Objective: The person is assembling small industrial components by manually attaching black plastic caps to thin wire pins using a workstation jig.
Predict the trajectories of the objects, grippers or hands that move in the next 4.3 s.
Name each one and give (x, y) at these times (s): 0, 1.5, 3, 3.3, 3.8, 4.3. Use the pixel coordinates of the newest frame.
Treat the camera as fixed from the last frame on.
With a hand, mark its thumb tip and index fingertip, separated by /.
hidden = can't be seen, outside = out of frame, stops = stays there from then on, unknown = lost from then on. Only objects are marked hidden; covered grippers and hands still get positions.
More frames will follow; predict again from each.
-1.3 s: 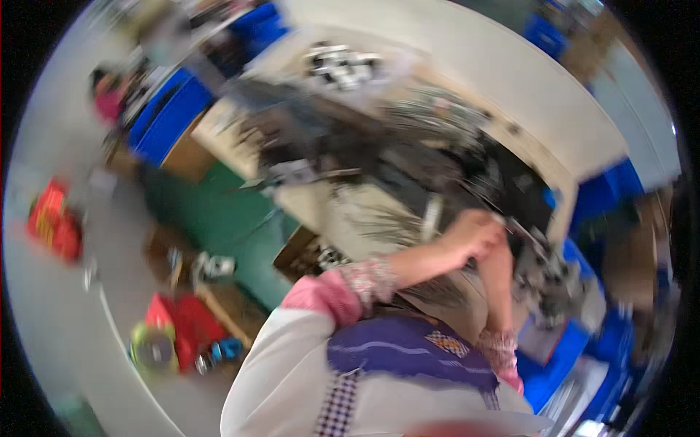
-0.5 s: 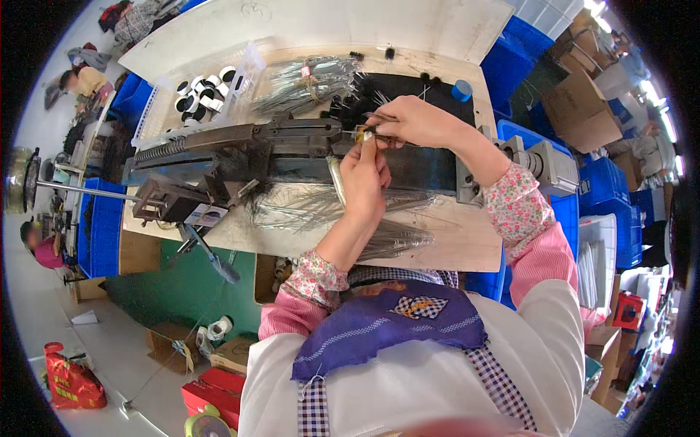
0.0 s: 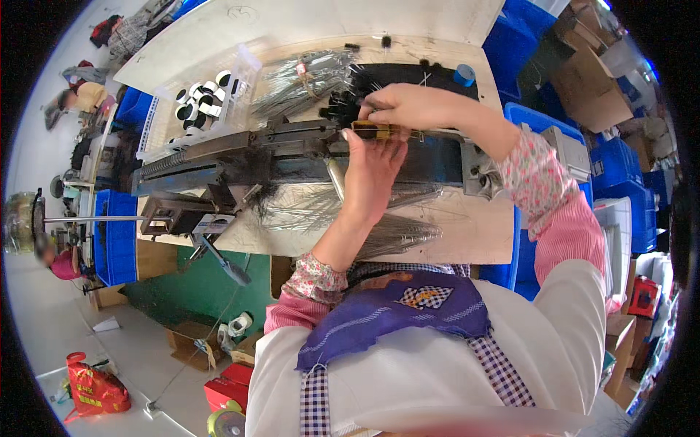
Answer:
yellow bristle holder: (375, 130) (358, 134) (352, 129) (349, 128) (402, 160) (409, 179)
small flat metal comb: (370, 107) (363, 124) hidden hidden (463, 228) (507, 199)
blue-handled lever: (235, 272) (235, 272) (235, 272) (235, 272) (235, 272) (200, 293)
left hand: (342, 129)/(384, 123) (304, 145)/(361, 128) (315, 144)/(353, 144) (319, 131)/(346, 137) (396, 172)/(406, 163) (208, 286)/(177, 284)
right hand: (368, 116)/(364, 113) (383, 121)/(377, 113) (387, 146)/(375, 121) (377, 142)/(372, 125) (456, 232)/(461, 224) (480, 208)/(481, 203)

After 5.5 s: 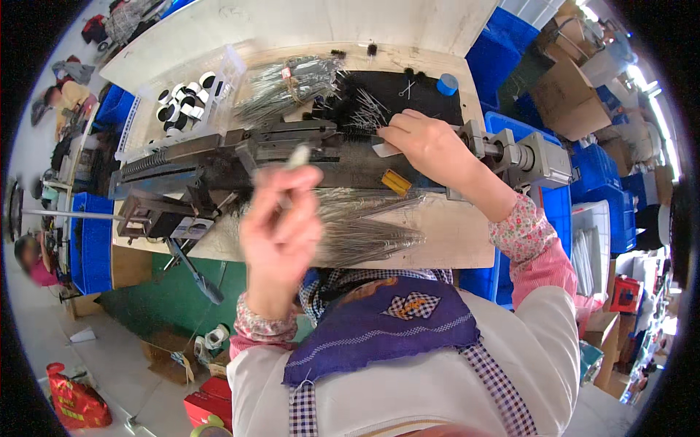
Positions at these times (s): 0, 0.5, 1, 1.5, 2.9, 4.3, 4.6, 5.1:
yellow bristle holder: (396, 182) (396, 182) (396, 182) (396, 182) (421, 111) (344, 136) (342, 134) (331, 130)
small flat metal comb: (386, 149) (395, 83) (369, 125) (339, 128) hidden (342, 129) (352, 125) (342, 125)
cream-handled clamp lever: (295, 162) (262, 180) (289, 179) (320, 180) (342, 183) stops
wire brush stem 2: hidden (403, 141) (331, 126) (324, 130) (370, 134) stops
left hand: (261, 173)/(267, 181) (399, 152)/(398, 158) (307, 142)/(311, 133) (322, 165)/(330, 172) (355, 135)/(365, 146) (305, 142)/(354, 126) (306, 137)/(355, 124) (289, 139)/(340, 134)
right hand: (401, 147)/(392, 138) (394, 105)/(401, 91) (353, 131)/(352, 122) (331, 139)/(330, 128) (428, 111)/(419, 103) (366, 126)/(360, 122) (372, 124)/(366, 119) (361, 134)/(355, 119)

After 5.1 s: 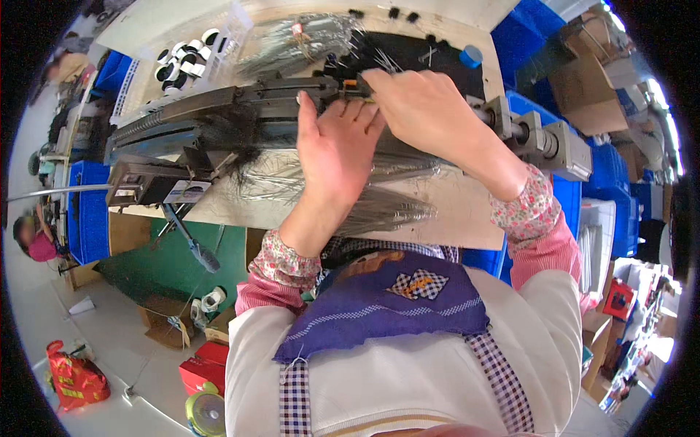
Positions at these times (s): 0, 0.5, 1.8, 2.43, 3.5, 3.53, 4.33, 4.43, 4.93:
yellow bristle holder: (352, 87) (379, 103) (385, 130) (385, 130) (385, 130) (385, 130) (385, 130) (385, 130) (371, 133)
small flat metal comb: (364, 83) hidden (401, 166) (465, 121) hidden hidden (364, 84) (363, 87) (395, 126)
cream-handled clamp lever: (360, 146) (360, 146) (360, 146) (360, 146) (360, 146) (360, 146) (272, 128) (273, 131) (336, 144)
wire brush stem 2: (392, 94) (392, 94) (392, 94) (392, 94) (408, 52) stops
wire brush stem 3: hidden hidden hidden hidden (418, 113) (418, 115) (342, 85) (341, 87) (386, 95)
left hand: (303, 93)/(362, 92) (349, 96)/(373, 100) (272, 199)/(255, 175) (358, 183)/(367, 188) (412, 126)/(408, 138) (414, 120)/(410, 132) (260, 97)/(291, 111) (263, 101)/(289, 109) (235, 166)/(260, 169)
right hand: (385, 96)/(380, 79) (419, 171)/(411, 155) (397, 178)/(401, 166) (477, 131)/(475, 116) (425, 85)/(429, 74) (425, 103)/(427, 91) (354, 90)/(353, 83) (356, 92)/(354, 85) (387, 148)/(379, 134)

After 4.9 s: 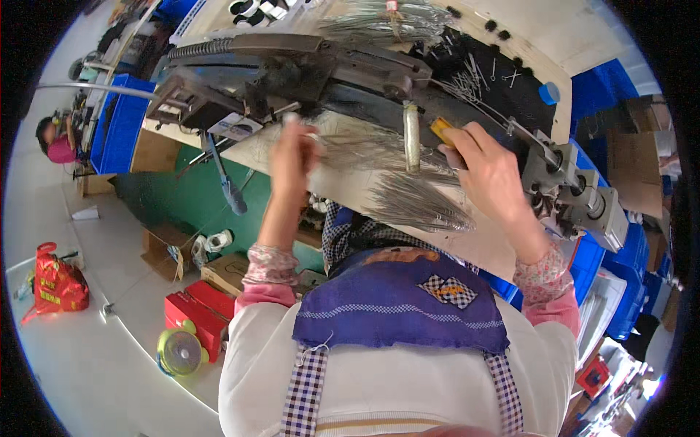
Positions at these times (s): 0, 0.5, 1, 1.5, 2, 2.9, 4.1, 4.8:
yellow bristle holder: (443, 131) (448, 178) (476, 234) (509, 83) (456, 89) (450, 97) hidden (439, 84)
small flat metal comb: (468, 134) (482, 184) (490, 229) (492, 151) (481, 66) (458, 86) (440, 89) hidden
wire brush stem 3: (465, 97) (465, 97) (469, 101) (472, 101) (484, 107) stops
left hand: (292, 117)/(315, 129) (266, 116)/(275, 126) (495, 114)/(494, 134) (454, 93)/(463, 108) (448, 83)/(475, 104) (403, 78)/(462, 86) (399, 81)/(456, 94) (407, 66)/(446, 97)
right hand: (453, 152)/(451, 135) (450, 177)/(468, 172) (483, 231)/(489, 223) (526, 89)/(519, 71) (468, 81)/(457, 78) (477, 91)/(470, 84) (459, 99)/(452, 90) (469, 99)/(476, 98)

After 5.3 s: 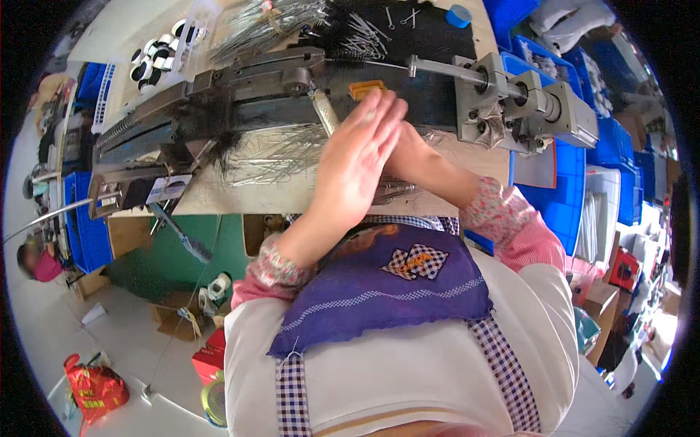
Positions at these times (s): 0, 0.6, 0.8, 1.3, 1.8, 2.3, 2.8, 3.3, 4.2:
yellow bristle holder: (366, 90) (373, 102) (373, 102) (373, 102) (373, 102) (373, 102) (373, 102) (373, 102) (443, 122)
small flat metal comb: hidden (463, 121) (536, 117) (410, 60) (391, 79) (407, 61) (335, 54) (343, 82) (462, 107)
cream-handled clamp lever: (325, 113) (325, 113) (325, 113) (325, 113) (325, 113) (325, 113) (232, 126) (309, 119) (309, 119)
blue-handled lever: (197, 249) (178, 251) (190, 252) stops
wire brush stem 4: hidden (412, 120) (474, 119) (342, 106) (178, 160) (394, 70) (314, 58) (330, 58) (361, 58)
left hand: (359, 116)/(382, 90) (186, 241)/(156, 245) (291, 187)/(231, 134) (353, 137)/(364, 141) (201, 172)/(222, 166) (391, 79)/(382, 80) (252, 119)/(275, 133) (291, 129)/(298, 136) (199, 155)/(213, 153)
right hand: (368, 147)/(366, 140) (446, 122)/(445, 108) (506, 108)/(502, 101) (422, 68)/(413, 56) (412, 71)/(397, 61) (406, 72)/(405, 56) (323, 63)/(324, 51) (351, 73)/(337, 62) (434, 106)/(444, 107)

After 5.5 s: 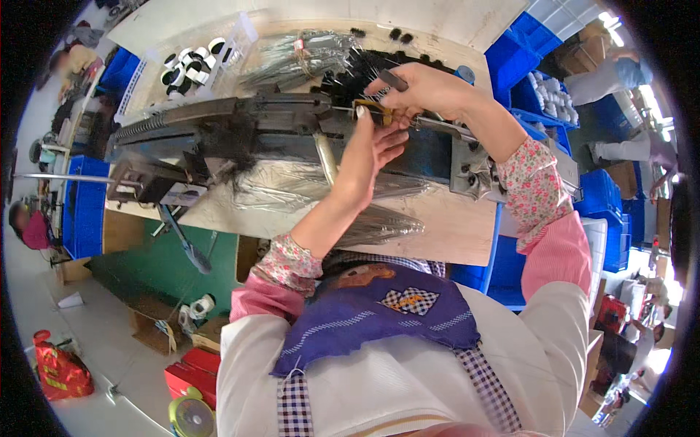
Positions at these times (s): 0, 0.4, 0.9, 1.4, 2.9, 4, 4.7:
yellow bristle holder: (373, 109) (363, 114) (363, 114) (346, 109) (396, 152) stops
small flat metal comb: (393, 80) (392, 91) (353, 103) hidden (432, 208) (444, 139) hidden
blue-handled lever: (198, 259) (198, 259) (198, 259) (198, 259) (174, 244) (201, 257) (201, 257)
wire brush stem 4: (345, 108) (345, 108) (345, 108) (345, 108) (345, 108) (345, 108) (399, 59)
wire brush stem 5: hidden hidden hidden hidden hidden (358, 158) (390, 168)
left hand: (365, 108)/(396, 126) (316, 106)/(378, 107) (319, 114)/(367, 103) (312, 110)/(371, 107) (189, 239)/(159, 229) (365, 178)/(372, 188) (378, 185)/(384, 176)
right hand: (383, 100)/(373, 98) (414, 103)/(392, 80) (373, 104)/(365, 95) (373, 115)/(361, 110) (424, 208)/(434, 203) (446, 139)/(439, 120) (418, 70)/(417, 66)

